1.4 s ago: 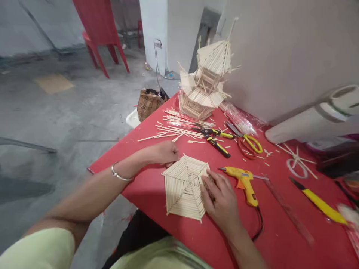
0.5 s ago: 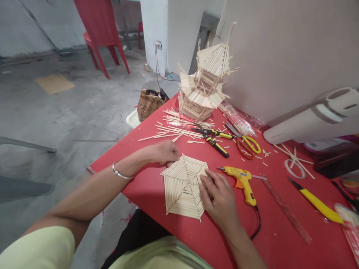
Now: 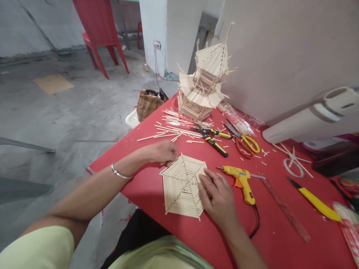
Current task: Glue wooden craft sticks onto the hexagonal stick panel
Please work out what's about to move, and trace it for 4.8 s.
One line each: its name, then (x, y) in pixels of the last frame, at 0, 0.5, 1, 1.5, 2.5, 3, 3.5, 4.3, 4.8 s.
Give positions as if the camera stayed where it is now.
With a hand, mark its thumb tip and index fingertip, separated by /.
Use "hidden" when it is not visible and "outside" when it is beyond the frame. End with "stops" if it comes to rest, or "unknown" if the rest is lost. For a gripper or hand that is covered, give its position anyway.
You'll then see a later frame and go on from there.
left hand: (175, 161)/(173, 163) (178, 161)/(174, 162) (176, 161)/(173, 162) (177, 161)/(172, 163) (176, 162)/(173, 164) (175, 161)/(173, 164) (175, 161)/(173, 164) (176, 158)/(172, 164) (157, 177)/(164, 176)

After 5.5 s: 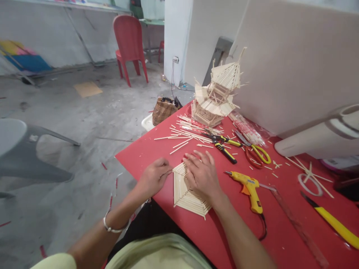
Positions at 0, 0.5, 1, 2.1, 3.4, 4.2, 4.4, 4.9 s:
hexagonal stick panel: (190, 189) (189, 190) (190, 191) (189, 190) (194, 184) (195, 187) stops
yellow hot glue gun: (250, 185) (250, 185) (250, 185) (250, 185) (250, 185) (246, 183) (246, 186) (232, 173)
left hand: (170, 169)/(175, 172) (171, 169)/(175, 171) (170, 170)/(175, 172) (168, 169)/(173, 171) (169, 168)/(175, 166) (167, 180)/(165, 186) (172, 184)/(166, 194) (166, 182)/(170, 181)
right hand: (188, 169)/(182, 159) (187, 172)/(181, 160) (187, 172)/(181, 161) (185, 171)/(181, 160) (208, 159)/(204, 146) (248, 198)/(251, 191) (248, 198)/(247, 194) (227, 187)/(224, 179)

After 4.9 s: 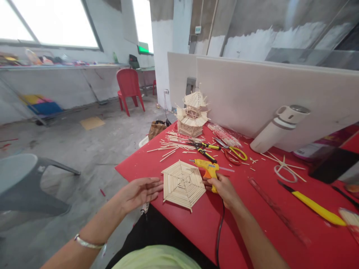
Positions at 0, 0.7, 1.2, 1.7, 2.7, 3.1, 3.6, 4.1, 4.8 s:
hexagonal stick panel: (183, 185) (185, 181) (183, 179) (183, 184) (187, 181) (185, 180) (184, 181) (190, 185) (189, 183)
yellow hot glue gun: (210, 168) (210, 169) (224, 160) (221, 163) (230, 174) stops
left hand: (155, 181)/(158, 180) (177, 183)/(178, 173) (177, 183)/(178, 172) (175, 182)/(176, 172) (172, 177)/(171, 177) (162, 191)/(165, 192) (124, 195)/(129, 194) (151, 181)/(152, 171) (149, 182)/(150, 171)
right hand: (207, 181)/(206, 176) (209, 181)/(207, 177) (220, 173)/(221, 173) (219, 173)/(218, 170) (233, 184)/(235, 175) (195, 195)/(193, 186) (191, 200)/(184, 193) (199, 193)/(191, 183) (215, 181)/(211, 172)

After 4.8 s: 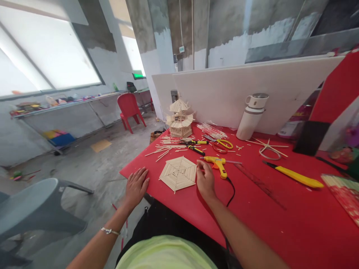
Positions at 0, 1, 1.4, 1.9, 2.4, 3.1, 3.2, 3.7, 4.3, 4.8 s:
thin wooden craft stick: (163, 156) (163, 156) (163, 156) (164, 154) (164, 154) (169, 156) (171, 156) (175, 157) stops
left hand: (147, 179)/(148, 171) (148, 171)/(151, 171) (158, 158)/(158, 160) (159, 157)/(157, 160) (159, 158)/(158, 160) (162, 158)/(161, 161) (163, 157)/(163, 160) (167, 158)/(169, 161) stops
right hand: (199, 168)/(197, 162) (195, 166)/(196, 165) (195, 168)/(194, 166) (194, 167)/(193, 166) (193, 167)/(193, 166) (194, 168)/(193, 166) (194, 168)/(193, 166) (194, 169)/(193, 167) (190, 164)/(188, 164) (178, 157)/(178, 159)

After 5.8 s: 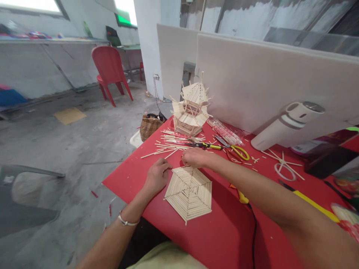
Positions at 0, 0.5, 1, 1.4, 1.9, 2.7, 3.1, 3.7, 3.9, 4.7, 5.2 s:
yellow hot glue gun: (240, 194) (240, 194) (240, 194) (240, 194) (240, 194) (240, 194) (240, 194) (240, 194) (240, 194) (240, 194) (235, 179)
left hand: (166, 169)/(173, 169) (166, 169)/(174, 169) (178, 163)/(177, 168) (177, 165)/(177, 169) stops
right hand: (189, 164)/(188, 167) (190, 164)/(192, 168) (193, 163)/(193, 168) (193, 164)/(189, 168) (192, 164)/(190, 168) (191, 164)/(189, 168) (192, 164)/(189, 168) (192, 164)/(189, 168) (192, 165)/(190, 168) (248, 187)/(251, 188) (238, 192)/(238, 190)

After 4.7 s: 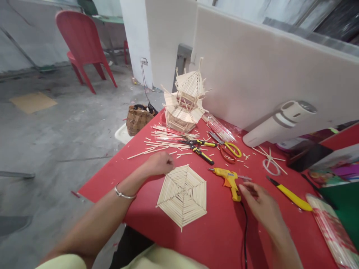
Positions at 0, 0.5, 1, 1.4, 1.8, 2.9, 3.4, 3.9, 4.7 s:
yellow hot glue gun: (229, 179) (228, 177) (223, 169) (214, 161) (199, 163) (201, 161) (199, 160) stops
thin wooden craft stick: (179, 167) (180, 166) (179, 163) (180, 160) (178, 163) (177, 169) stops
right hand: (241, 187)/(243, 186) (231, 190)/(231, 188) (223, 183)/(227, 179) (208, 173)/(221, 177) (198, 177)/(205, 176) (210, 175)/(215, 173) stops

